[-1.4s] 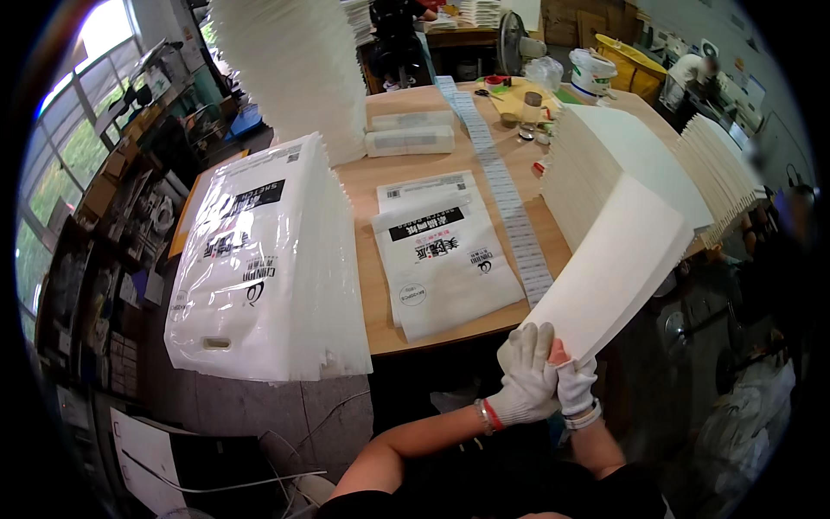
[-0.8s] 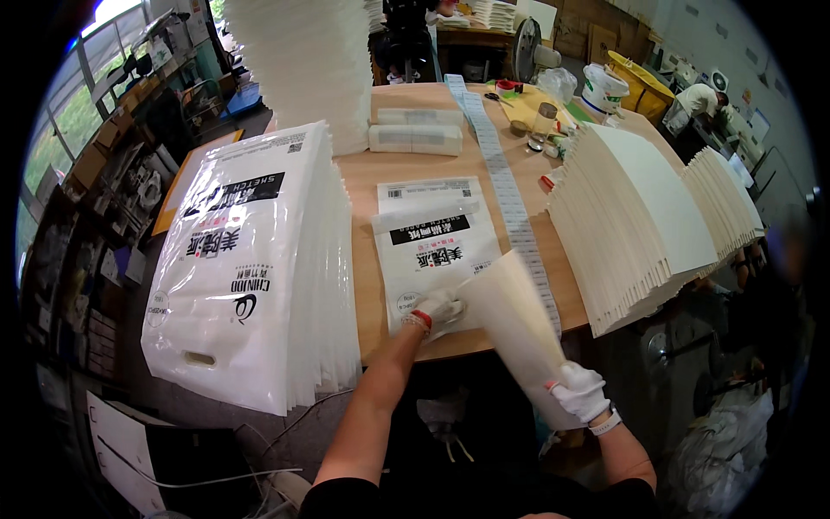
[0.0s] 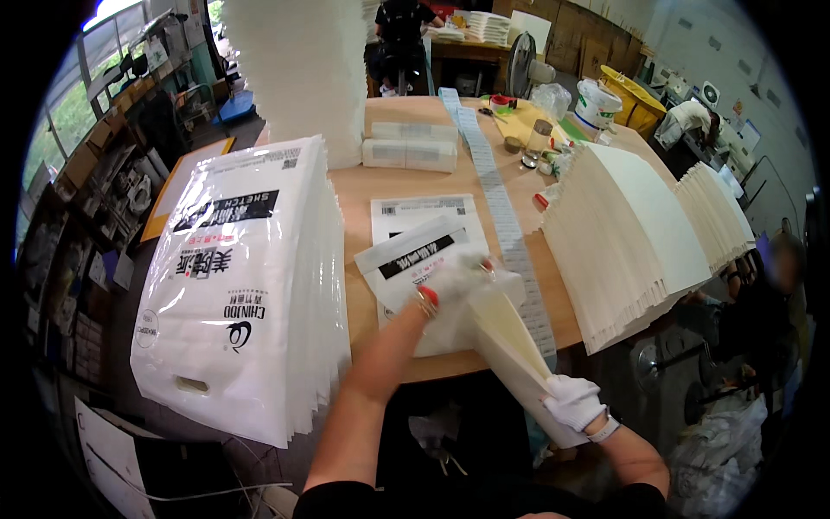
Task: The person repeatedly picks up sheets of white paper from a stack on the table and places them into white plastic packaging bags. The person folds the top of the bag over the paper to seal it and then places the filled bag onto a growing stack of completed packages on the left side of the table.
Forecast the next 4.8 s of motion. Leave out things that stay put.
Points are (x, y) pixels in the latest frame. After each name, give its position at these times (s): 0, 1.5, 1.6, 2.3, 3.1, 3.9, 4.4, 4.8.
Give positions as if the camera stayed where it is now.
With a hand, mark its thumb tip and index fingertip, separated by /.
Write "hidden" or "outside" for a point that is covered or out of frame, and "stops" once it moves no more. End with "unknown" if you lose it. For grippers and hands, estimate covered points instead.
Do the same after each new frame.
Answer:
white paper sheets: (521, 361) (470, 330) (464, 330) hidden hidden hidden hidden hidden
printed plastic bag: (434, 279) (468, 318) (461, 322) (444, 335) stops
long strip of barcode labels: (501, 208) (501, 208) (501, 208) (501, 208) (514, 249) (504, 212) stops
left hand: (494, 274)/(497, 268) (465, 404)/(463, 399) (465, 404)/(463, 400) (402, 443)/(400, 439) (543, 374)/(546, 373) (381, 434)/(372, 428) (395, 424)/(384, 419) (406, 409)/(409, 410)
right hand: (543, 396)/(553, 388) (478, 373)/(478, 352) (477, 380)/(477, 359) (534, 406)/(538, 398) (559, 385)/(559, 377) (403, 258)/(402, 262) (403, 257)/(403, 259) (432, 263)/(440, 250)

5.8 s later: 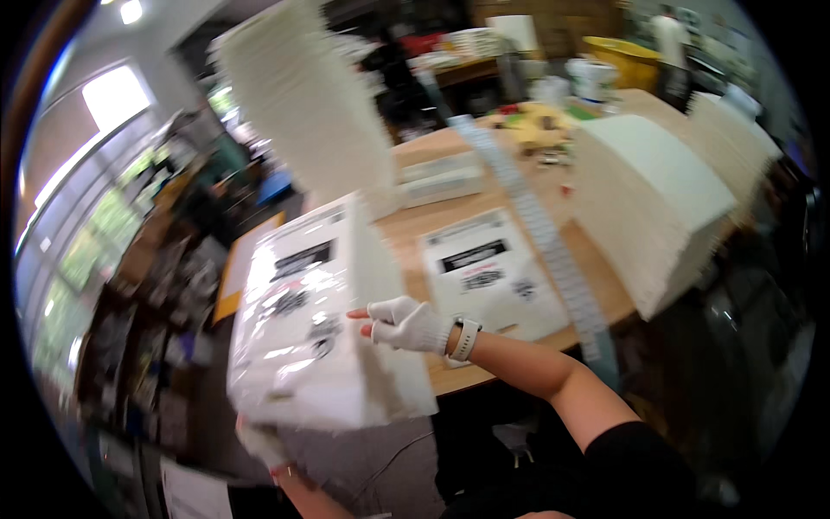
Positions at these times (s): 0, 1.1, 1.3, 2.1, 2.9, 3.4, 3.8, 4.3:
white paper sheets: (664, 162) (649, 279) (633, 282) (557, 363) (577, 333) (550, 317) (574, 348) (549, 367)
printed plastic bag: (490, 283) (490, 283) (490, 283) (481, 274) (470, 258) (488, 258) (521, 268) (500, 324)
left hand: (246, 414)/(251, 404) (614, 329)/(617, 304) (595, 374)/(586, 325) (500, 276)/(498, 287) (537, 265)/(531, 266) (555, 309)/(555, 300) (509, 328)/(489, 308) (521, 405)/(520, 396)
right hand: (377, 324)/(370, 323) (710, 285)/(704, 286) (651, 331)/(638, 323) (571, 384)/(577, 375) (562, 340)/(572, 331) (551, 328)/(556, 314) (580, 355)/(577, 345) (555, 360)/(551, 345)

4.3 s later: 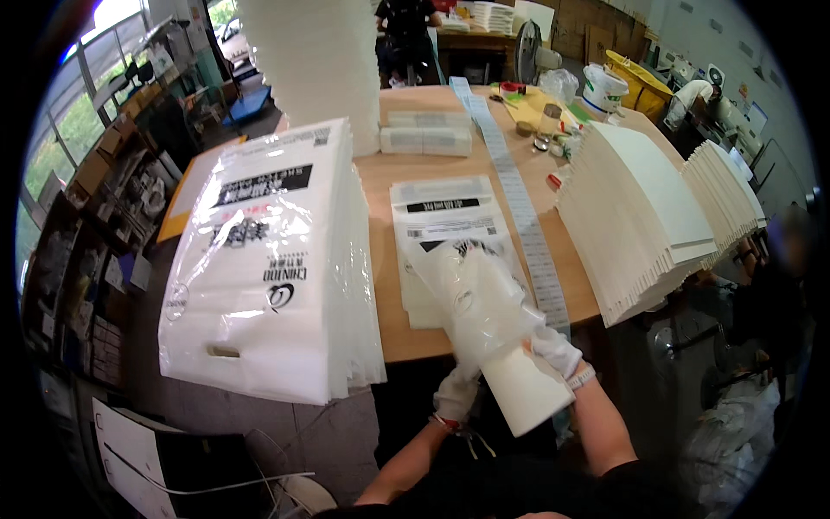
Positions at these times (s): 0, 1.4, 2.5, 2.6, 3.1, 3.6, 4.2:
printed plastic bag: (473, 296) (481, 308) (472, 309) (470, 312) (473, 312) (472, 310) (243, 251)
long strip of barcode labels: (516, 197) (535, 225) (517, 190) stops
left hand: (474, 384)/(473, 374) (486, 398)/(486, 379) (430, 398)/(419, 387) (414, 409)/(403, 400) (430, 404)/(420, 400) (456, 358)/(455, 356) (137, 331)/(140, 319)
right hand: (522, 346)/(519, 330) (563, 346)/(570, 346) (433, 248)/(432, 250) (426, 245)/(426, 248) (426, 245)/(429, 246) (514, 297)/(522, 288) (315, 253)/(311, 254)

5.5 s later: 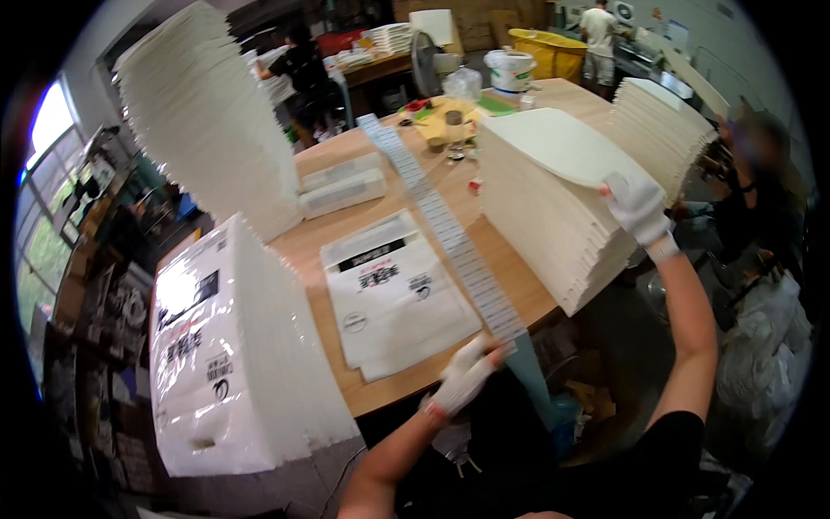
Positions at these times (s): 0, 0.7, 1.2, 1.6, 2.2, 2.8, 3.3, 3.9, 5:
white paper sheets: (571, 149) (530, 265) (488, 298) (461, 334) (439, 374) hidden hidden hidden hidden
printed plastic bag: (392, 288) (392, 288) (394, 291) (377, 294) (406, 302) (429, 364) (429, 365) (429, 365) (438, 362)
long strip of barcode labels: (438, 221) (438, 221) (438, 221) (438, 221) (438, 221) (438, 221) (445, 239) (446, 239) (435, 227)
left hand: (491, 354)/(498, 351) (488, 394)/(481, 359) (407, 317)/(407, 315) (409, 268)/(411, 267) (380, 373)/(372, 364) (415, 460)/(407, 455) (445, 422)/(442, 411) (510, 327)/(505, 336) (432, 458)/(409, 453)
right hand: (599, 196)/(608, 197) (506, 357)/(518, 335) (521, 356)/(521, 342) (463, 344)/(471, 329) (482, 329)/(481, 312) (525, 404)/(520, 386) (521, 331)/(526, 333) (543, 331)/(537, 327) (375, 310)/(375, 312)

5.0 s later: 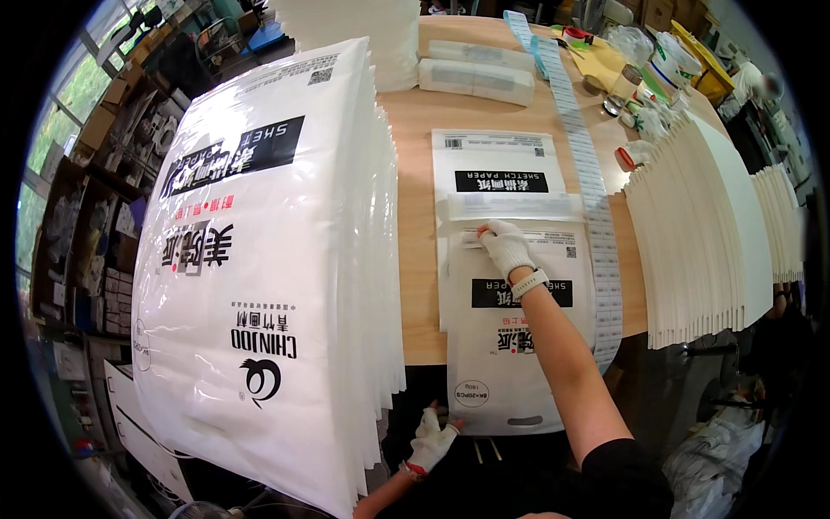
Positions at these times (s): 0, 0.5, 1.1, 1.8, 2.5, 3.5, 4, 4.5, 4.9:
white paper sheets: (733, 201) (733, 201) (733, 201) (733, 201) (727, 195) (677, 333) (668, 339) (564, 381) (510, 360)
printed plastic bag: (519, 324) (520, 325) (530, 338) (204, 267) (222, 257) stops
printed plastic bag: (512, 205) (512, 205) (512, 205) (512, 205) (512, 205) (512, 205) (517, 269) (532, 261) (540, 274)
left hand: (459, 422)/(434, 403) (459, 423)/(445, 422) (514, 431)/(504, 424) (168, 376)/(152, 357) (515, 385)/(514, 379) (615, 452)/(631, 403) (533, 345)/(529, 341) (592, 294)/(589, 288) (548, 377)/(564, 365)
right hand: (483, 233)/(480, 234) (481, 233)/(481, 232) (583, 350)/(588, 336) (287, 281)/(289, 258) (735, 307)/(749, 281) (676, 416)/(665, 393) (646, 410)/(657, 395) (576, 421)/(589, 412) (585, 335)/(594, 327)

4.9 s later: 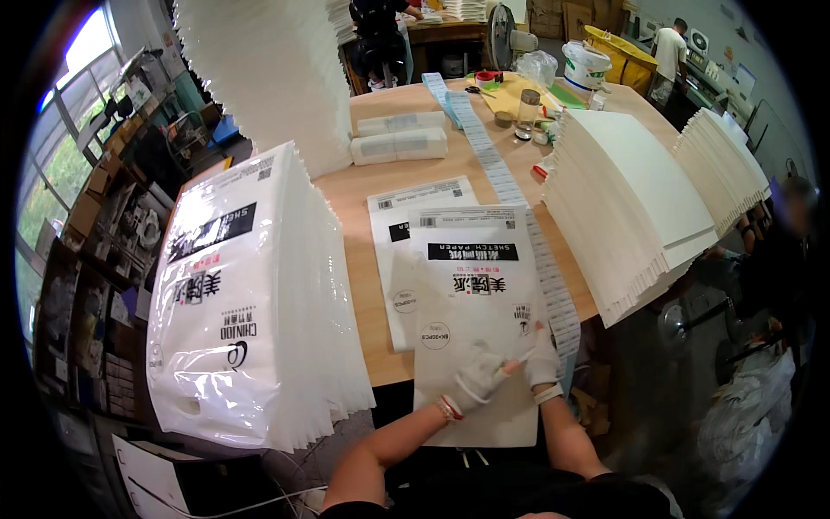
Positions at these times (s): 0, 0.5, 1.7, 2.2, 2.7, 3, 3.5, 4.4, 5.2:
printed plastic bag: (476, 292) (475, 365) (461, 333) (461, 333) (460, 330) (460, 333) (462, 331) (406, 315) (216, 287)
long strip of barcode labels: (506, 188) (506, 188) (520, 221) (526, 228) (508, 192) stops
left hand: (503, 375)/(511, 359) (435, 448)/(425, 434) (561, 363)/(563, 362) (563, 356)/(565, 359) (437, 411)/(417, 395) (430, 432)/(424, 436) (432, 432)/(425, 440) (372, 476)/(368, 452) (447, 384)/(442, 378)
right hand: (534, 334)/(545, 325) (546, 421)/(555, 390) (581, 352)/(582, 338) (587, 375)/(584, 370) (427, 271)/(426, 274) (415, 265)/(414, 269) (413, 264)/(414, 267) (490, 340)/(486, 321) (508, 312)/(499, 307)

